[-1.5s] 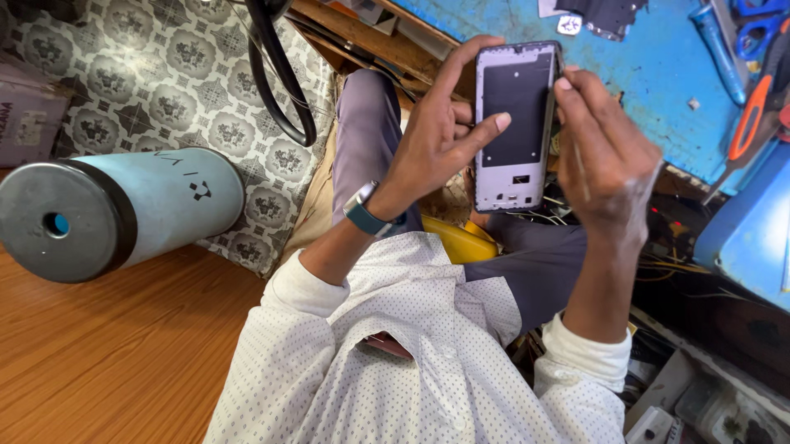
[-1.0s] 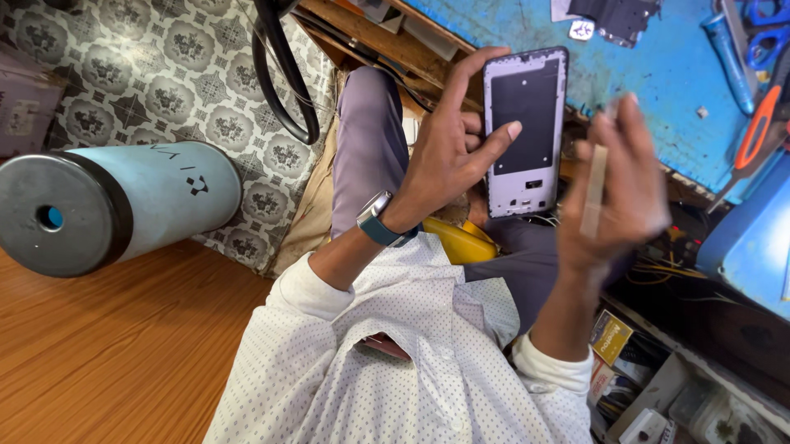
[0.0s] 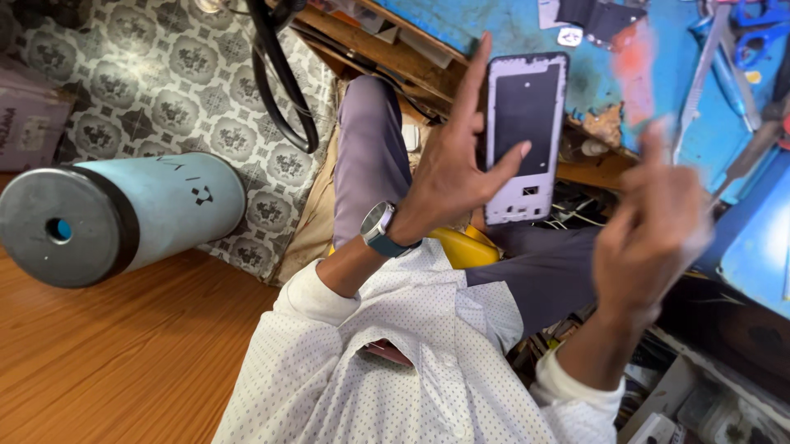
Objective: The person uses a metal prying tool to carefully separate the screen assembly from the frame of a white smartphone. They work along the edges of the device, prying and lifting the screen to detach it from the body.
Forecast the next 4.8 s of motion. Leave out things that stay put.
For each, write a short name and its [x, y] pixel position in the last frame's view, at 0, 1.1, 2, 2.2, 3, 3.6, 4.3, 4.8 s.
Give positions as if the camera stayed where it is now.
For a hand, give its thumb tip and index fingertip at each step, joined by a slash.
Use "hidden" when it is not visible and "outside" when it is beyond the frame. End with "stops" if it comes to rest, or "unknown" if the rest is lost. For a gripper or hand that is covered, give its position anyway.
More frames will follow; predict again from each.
slim metal prying tool: [697, 81] [697, 81] [627, 192] [575, 172] [558, 153] [573, 152] [550, 160] hidden
orange and black handled tool: [634, 74] hidden [738, 136] stops
left hand: [531, 146]/[476, 38] [517, 150]/[488, 54] [523, 150]/[487, 53] [521, 142]/[483, 53] [521, 138]/[488, 51] [522, 137]/[487, 54] [522, 140]/[492, 59] [522, 138]/[489, 61]
right hand: [651, 174]/[647, 140] [686, 116]/[727, 51] [635, 142]/[636, 126] [569, 136]/[574, 116] [554, 117]/[555, 100] [566, 114]/[567, 95] [555, 126]/[558, 102] [544, 121]/[554, 95]

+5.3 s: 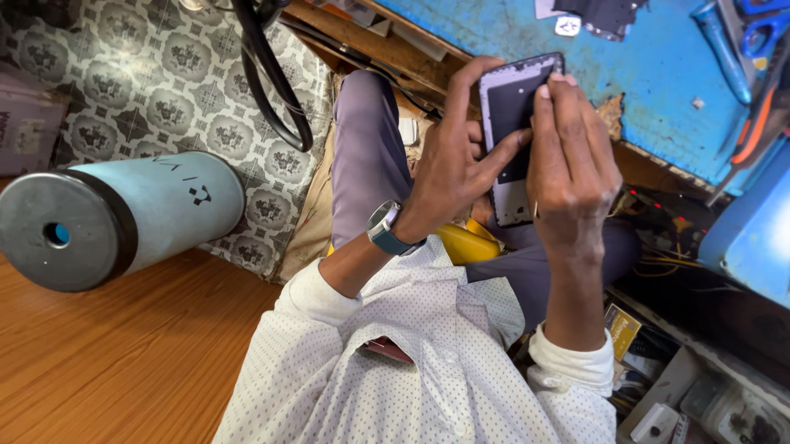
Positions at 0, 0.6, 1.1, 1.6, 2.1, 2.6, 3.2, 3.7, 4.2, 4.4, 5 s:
white smartphone frame: [525, 138] [521, 139] [518, 138] [512, 138] [511, 138] [511, 136] [521, 139] [553, 152] [544, 156] [547, 154] [551, 153]
slim metal prying tool: hidden [547, 161] [563, 168] [572, 177] [550, 159] [545, 158] [541, 164] [533, 172] [545, 178] [531, 177] [536, 173]
left hand: [522, 137]/[491, 58] [518, 135]/[487, 60] [519, 128]/[488, 50] [512, 128]/[490, 46] [514, 128]/[481, 40] [513, 127]/[478, 41] [508, 126]/[487, 87] [508, 143]/[514, 105] stops
right hand: [544, 109]/[546, 88] [550, 115]/[554, 93] [557, 111]/[555, 92] [571, 125]/[573, 106] [550, 125]/[557, 101] [547, 120]/[554, 98] [536, 129]/[540, 106] [524, 134]/[523, 113] [535, 127]/[526, 110] [535, 134]/[528, 113] [523, 131]/[515, 117]

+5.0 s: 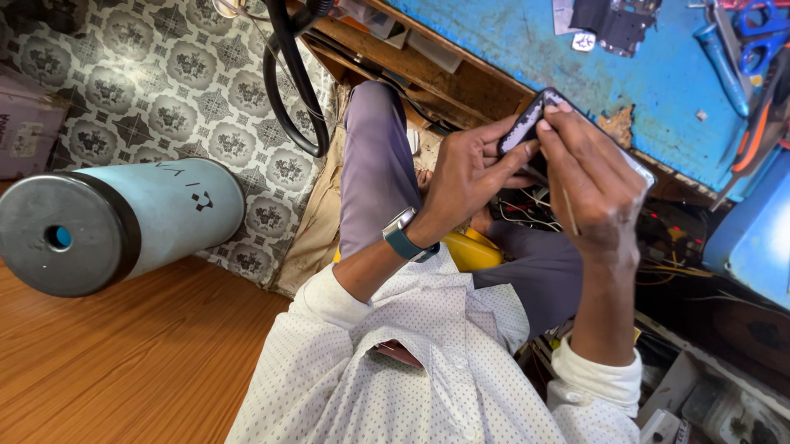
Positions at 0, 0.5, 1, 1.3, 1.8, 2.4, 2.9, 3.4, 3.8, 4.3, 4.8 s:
white smartphone frame: [573, 158] [568, 155] [566, 156] [567, 158] [560, 156] [556, 159] [566, 161] [581, 138] [580, 134] [579, 135] [580, 141]
slim metal prying tool: [562, 176] [572, 177] [598, 179] [596, 178] [583, 174] [590, 183] [659, 216] [603, 209] [573, 177] [572, 177] [638, 206]
left hand: [527, 152]/[533, 109] [530, 145]/[533, 105] [527, 143]/[530, 106] [529, 145]/[531, 106] [527, 145]/[533, 107] [525, 145]/[528, 108] [519, 138]/[525, 107] [522, 137]/[514, 132] stops
right hand: [549, 136]/[542, 122] [570, 139]/[565, 119] [569, 130]/[557, 114] [573, 132]/[561, 116] [553, 133]/[549, 122] [574, 143]/[564, 126] [645, 182]/[640, 162] [607, 169]/[615, 154] [571, 148]/[574, 131] [568, 149]/[570, 135] [638, 163]/[637, 157]

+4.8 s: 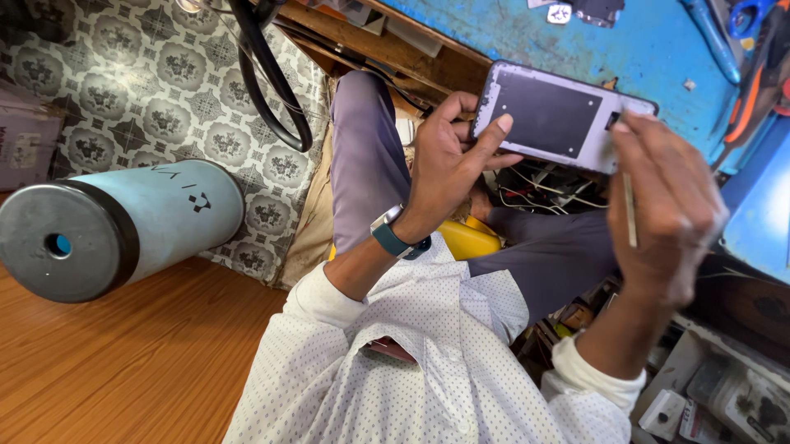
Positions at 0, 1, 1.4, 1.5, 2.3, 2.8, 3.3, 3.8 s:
white smartphone frame: [563, 118] [535, 113] [538, 116] [537, 115] [555, 114] [553, 115] [515, 129] [507, 64]
slim metal prying tool: [626, 183] [591, 128] [586, 128] [591, 128] [542, 132] [573, 137] [669, 149] [627, 162]
left hand: [503, 122]/[499, 115] [503, 163]/[498, 130] [508, 165]/[505, 128] [507, 167]/[504, 129] [514, 174]/[515, 149] [515, 172]/[513, 147] [480, 146]/[461, 102] [494, 47]/outside
right hand: [623, 137]/[622, 131] [587, 92]/[588, 76] [580, 92]/[577, 79] [582, 85]/[578, 75] [557, 94]/[570, 53] [565, 106]/[564, 77] [644, 125]/[665, 104] [616, 139]/[620, 122]

